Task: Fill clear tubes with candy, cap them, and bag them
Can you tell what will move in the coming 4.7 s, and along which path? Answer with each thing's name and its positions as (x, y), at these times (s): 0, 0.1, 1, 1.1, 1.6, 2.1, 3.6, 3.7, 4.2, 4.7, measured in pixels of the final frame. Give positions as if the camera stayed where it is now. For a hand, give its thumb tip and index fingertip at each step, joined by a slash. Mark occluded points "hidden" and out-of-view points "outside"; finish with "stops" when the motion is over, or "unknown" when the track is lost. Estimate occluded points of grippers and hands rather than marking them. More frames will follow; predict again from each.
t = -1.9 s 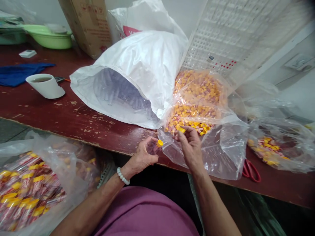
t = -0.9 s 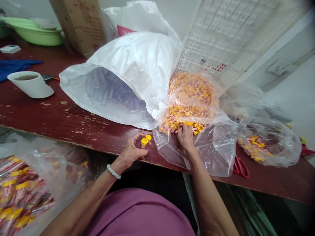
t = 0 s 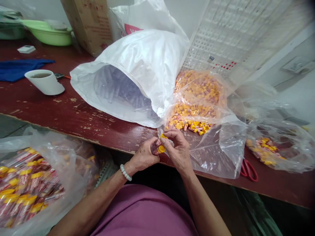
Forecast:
bunch of clear tubes: (157, 147) (157, 147) (149, 142) (151, 142) (155, 143) (160, 148) (154, 148) (152, 149) (150, 152) (145, 156)
left hand: (158, 157)/(162, 148) (157, 157)/(162, 147) (154, 152)/(155, 142) (154, 153)/(156, 143) (155, 153)/(159, 144) (162, 158)/(165, 148) (158, 159)/(160, 153) (158, 161)/(158, 155) (156, 161)/(158, 152) (152, 162)/(154, 156)
right hand: (162, 139)/(164, 136) (170, 135)/(170, 133) (176, 125)/(176, 123) (177, 125)/(178, 123) (186, 129)/(186, 130) (161, 146)/(163, 141) (149, 161)/(153, 136) (148, 163)/(151, 141) (144, 168)/(152, 139) (142, 169)/(145, 143)

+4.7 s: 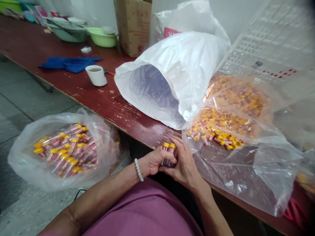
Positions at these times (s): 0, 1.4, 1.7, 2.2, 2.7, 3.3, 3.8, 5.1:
bunch of clear tubes: hidden hidden hidden hidden hidden (184, 105) (171, 126) (143, 128)
right hand: (163, 166)/(170, 141) (173, 123)/(170, 119) (176, 113)/(172, 106) (174, 110)/(173, 105) (175, 110)/(178, 109) (189, 104)/(192, 103) (178, 128)/(182, 125) (174, 120)/(170, 116)

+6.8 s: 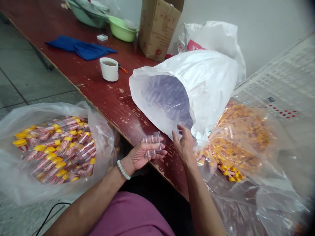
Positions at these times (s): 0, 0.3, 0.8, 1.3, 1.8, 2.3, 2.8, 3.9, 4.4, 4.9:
bunch of clear tubes: (153, 144) (152, 143) (162, 148) (167, 151) (170, 160) (176, 173) (176, 164) (184, 177) (177, 167) (183, 178)
left hand: (160, 146)/(163, 140) (159, 144)/(161, 136) (173, 157)/(169, 143) (175, 157)/(175, 148) (176, 168)/(178, 159) (184, 187)/(185, 177) (186, 179)/(181, 171) (188, 189)/(188, 179) (185, 179)/(182, 167) (182, 185)/(188, 177)
right hand: (173, 134)/(175, 128) (176, 132)/(177, 127) (165, 159)/(167, 152) (222, 171)/(220, 170) (224, 168)/(221, 165) (187, 187)/(191, 176) (219, 180)/(220, 169) (200, 195)/(194, 183) (216, 168)/(219, 168) (222, 189)/(219, 178)

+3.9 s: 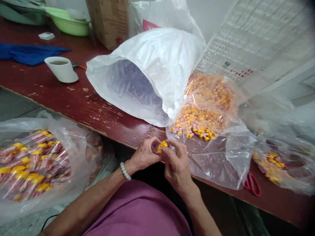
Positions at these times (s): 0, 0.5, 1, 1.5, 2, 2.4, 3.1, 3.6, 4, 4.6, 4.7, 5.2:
bunch of clear tubes: (158, 147) (151, 142) (158, 148) (160, 152) (153, 144) (156, 146) (160, 151) (147, 159) (62, 152) hidden hidden hidden
left hand: (162, 155)/(161, 148) (158, 149)/(156, 140) (158, 154)/(162, 147) (161, 159)/(162, 155) (157, 151)/(157, 146) (157, 153)/(157, 148) unknown
right hand: (170, 155)/(161, 147) (188, 133)/(192, 132) (185, 145)/(183, 137) (173, 155)/(164, 148) (193, 132)/(193, 131) (196, 132)/(196, 130) (167, 158)/(158, 151) (141, 171)/(148, 146) (116, 178)/(121, 148) (129, 169)/(124, 158) (131, 167)/(125, 156) (139, 165)/(133, 158)

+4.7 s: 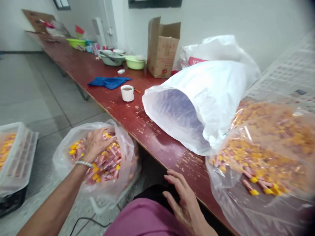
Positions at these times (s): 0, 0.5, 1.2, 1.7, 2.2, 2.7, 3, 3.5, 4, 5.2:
bunch of clear tubes: hidden hidden hidden (177, 123) (179, 131) (181, 142) (178, 143) (177, 143) (181, 145) (183, 150)
left hand: (114, 137)/(109, 130) (163, 122)/(164, 119) (188, 119)/(185, 115) (179, 129)/(179, 121) (177, 137)/(181, 125) (181, 151)/(185, 128) (176, 151)/(182, 131) (177, 143)/(175, 134) (184, 139)/(179, 135) (186, 151)/(186, 143)
right hand: (169, 191)/(166, 176) (177, 192)/(172, 182) (181, 196)/(179, 184) (184, 190)/(181, 181) (191, 151)/(200, 141) (180, 147)/(181, 137) (180, 148)/(179, 139) (179, 149)/(183, 141) (182, 151)/(187, 141) (191, 158)/(191, 153)

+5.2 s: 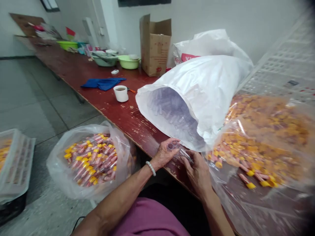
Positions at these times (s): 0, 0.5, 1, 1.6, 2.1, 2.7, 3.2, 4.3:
bunch of clear tubes: (178, 149) (180, 148) (176, 153) (178, 150) (187, 162) (198, 180) (190, 168) (201, 179)
left hand: (181, 150)/(181, 142) (184, 153)/(184, 143) (191, 164)/(189, 149) (187, 156)/(182, 147) (193, 173)/(196, 161) (198, 192)/(206, 185) (202, 184)/(198, 168) (205, 196)/(208, 184)

